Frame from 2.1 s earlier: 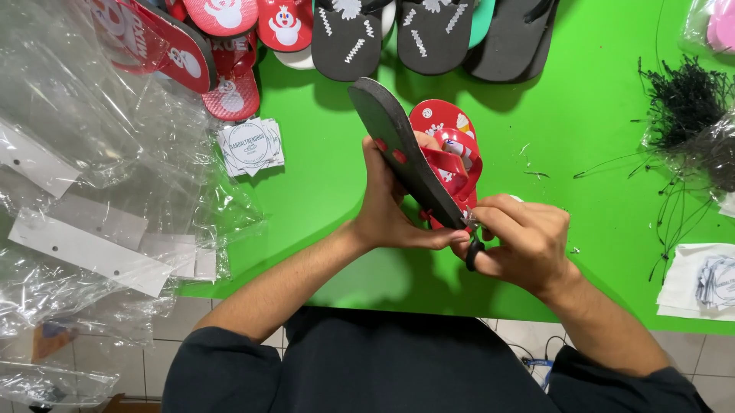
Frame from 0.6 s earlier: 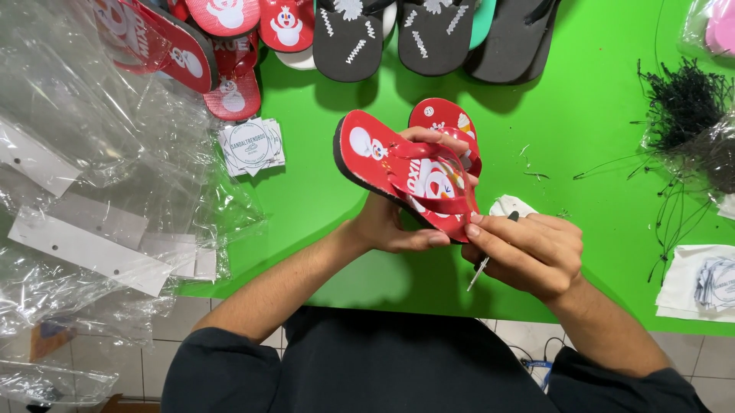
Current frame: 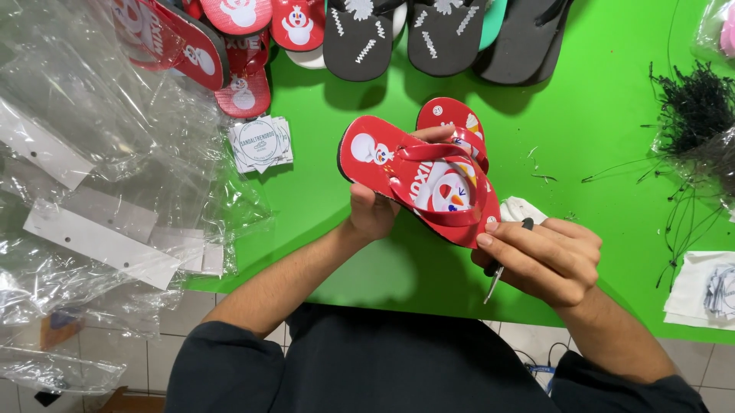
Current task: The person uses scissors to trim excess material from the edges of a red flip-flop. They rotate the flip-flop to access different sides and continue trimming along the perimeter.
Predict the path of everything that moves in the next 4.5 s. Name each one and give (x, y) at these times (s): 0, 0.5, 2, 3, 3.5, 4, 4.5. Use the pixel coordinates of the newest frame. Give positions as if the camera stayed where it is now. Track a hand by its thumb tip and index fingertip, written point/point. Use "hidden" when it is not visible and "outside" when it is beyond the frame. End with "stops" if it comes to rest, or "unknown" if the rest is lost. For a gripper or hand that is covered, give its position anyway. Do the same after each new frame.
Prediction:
black-handled scissors: (503, 264) (508, 261) (496, 231) (492, 227) (494, 233) stops
left hand: (347, 203)/(448, 136) (435, 217)/(443, 128) (449, 210)/(444, 190) (432, 162)/(459, 195) (459, 212)/(449, 198) (458, 237)/(440, 216) (461, 238)/(451, 210)
right hand: (488, 250)/(484, 245) (482, 243)/(488, 235) (455, 243)/(481, 222) (456, 241)/(482, 229) (454, 246)/(487, 223) (454, 248)/(489, 234) (450, 257)/(489, 231)

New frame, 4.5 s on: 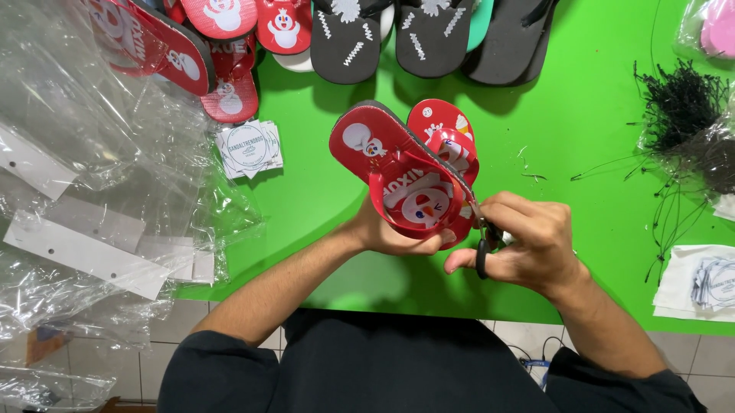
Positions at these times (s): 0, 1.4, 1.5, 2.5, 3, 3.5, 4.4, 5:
red snowman-print flip-flop with black sole: (403, 176) (403, 176) (403, 174) (412, 177) (413, 179) (412, 175) (450, 170) (449, 161)
black-handled scissors: (483, 233) (478, 230) (480, 227) (484, 232) (480, 231) (488, 233) (520, 222) (501, 231)
left hand: (453, 236)/(442, 209) (447, 235)/(441, 208) (451, 240)/(441, 208) (448, 245)/(457, 197) (438, 249)/(451, 211) (450, 252)/(458, 206) (452, 244)/(449, 153) (465, 230)/(433, 130)
right hand: (441, 257)/(480, 229) (443, 253)/(477, 236) (446, 253)/(478, 236) (448, 255)/(480, 238) (441, 254)/(479, 235) (445, 257)/(481, 234) (472, 233)/(492, 220) (462, 226)/(483, 217)

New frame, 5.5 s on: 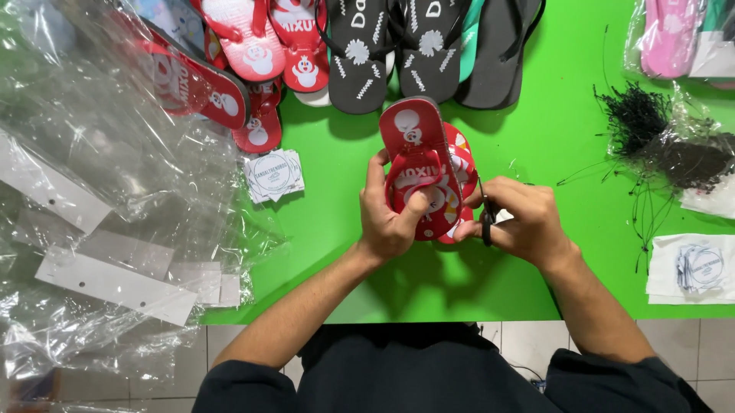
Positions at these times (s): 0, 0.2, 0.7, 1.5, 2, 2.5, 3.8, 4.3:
red snowman-print flip-flop with black sole: (421, 170) (411, 162) (392, 151) (400, 156) (411, 162) (408, 159) (417, 163) (416, 162)
black-handled scissors: (486, 212) (480, 210) (445, 197) (461, 203) (458, 208) (465, 204) stops
left hand: (425, 188)/(405, 147) (411, 176)/(395, 141) (393, 162)/(376, 131) (401, 166)/(386, 132) (410, 173)/(398, 135) (408, 170)/(395, 133) (416, 173)/(406, 137) (416, 173)/(404, 134)
right hand: (453, 229)/(471, 207) (446, 226)/(469, 204) (418, 220)/(453, 201) (427, 224)/(464, 209) (424, 227)/(465, 215) (429, 226)/(464, 213) stops

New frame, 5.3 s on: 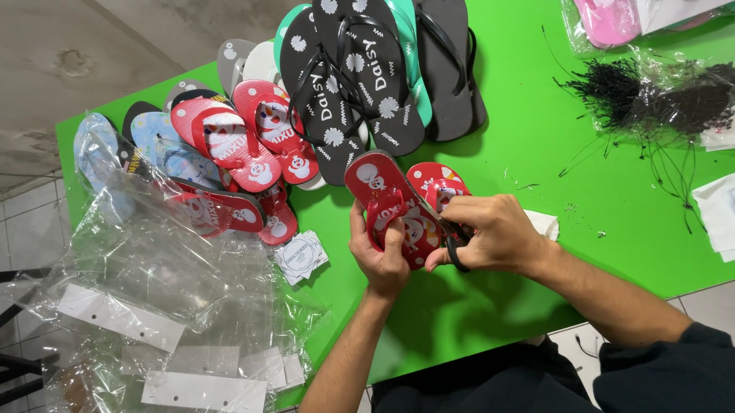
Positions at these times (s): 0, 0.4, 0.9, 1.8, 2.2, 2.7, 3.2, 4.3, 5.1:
red snowman-print flip-flop with black sole: (393, 210) (396, 210) (399, 212) (397, 211) (395, 211) (391, 210) (390, 212) (374, 210) (377, 211)
left hand: (395, 221)/(378, 192) (398, 222)/(379, 191) (402, 224)/(382, 192) (399, 224)/(380, 193) (397, 223)/(378, 195) (396, 223)/(375, 195) (392, 223)/(371, 197) (377, 220)/(353, 195) (380, 220)/(355, 194)

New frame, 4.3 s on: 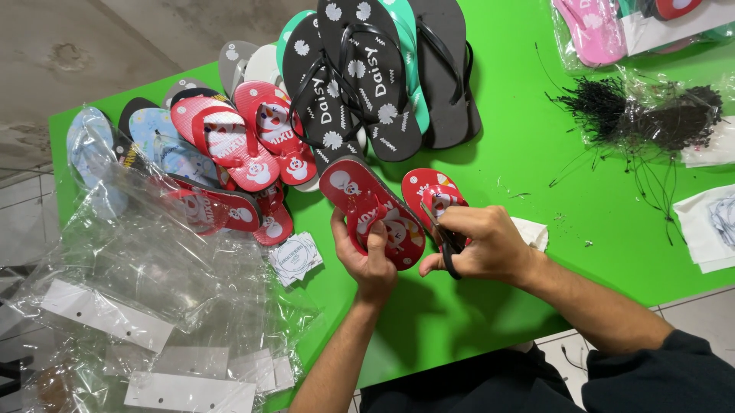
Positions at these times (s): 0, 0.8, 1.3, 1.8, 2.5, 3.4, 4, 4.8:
black-handled scissors: (444, 239) (442, 240) (439, 240) (436, 240) (435, 240) (434, 239) (435, 240) (456, 229)
left hand: (376, 222)/(352, 197) (379, 223)/(354, 197) (377, 223)/(352, 199) (375, 221)/(349, 197) (373, 219)/(347, 197) (370, 220)/(345, 200) (372, 221)/(346, 200) (398, 219)/(423, 213)
right hand: (416, 268)/(445, 245) (413, 269)/(441, 247) (412, 270)/(445, 243) (411, 269)/(444, 246) (407, 268)/(442, 245) (407, 269)/(442, 244) (411, 264)/(444, 245) (421, 227)/(436, 220)

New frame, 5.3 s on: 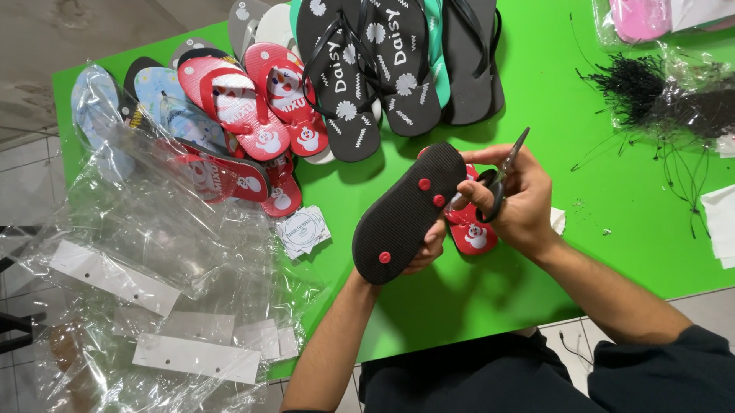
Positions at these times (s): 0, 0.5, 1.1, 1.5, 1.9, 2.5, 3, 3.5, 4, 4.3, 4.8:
red snowman-print flip-flop with black sole: (408, 213) (428, 188) (397, 179) (375, 180) (372, 176) (436, 203) (437, 236) (420, 259) (424, 263) (419, 266) (409, 271)
black-handled scissors: (501, 178) (514, 164) (487, 185) (462, 205) (464, 208) (492, 198) (489, 206) (481, 233) (467, 240) (467, 237) (459, 236)
left hand: (429, 228)/(434, 236) (369, 191)/(436, 220) (422, 207)/(416, 190) (390, 204)/(376, 162) (375, 202)/(396, 177) (416, 232)/(420, 207) (435, 257)/(412, 184) (426, 268)/(404, 185) (420, 266)/(412, 189) (403, 257)/(409, 190) (387, 257)/(424, 192)
right hand: (459, 186)/(474, 160) (483, 159)/(496, 146) (454, 192)/(464, 149) (433, 216)/(439, 175) (436, 221)/(441, 196) (467, 206)/(476, 184) (461, 216)/(469, 194) (451, 254)/(460, 223) (437, 262)/(450, 237) (437, 248)/(449, 231) (454, 234)/(449, 229)

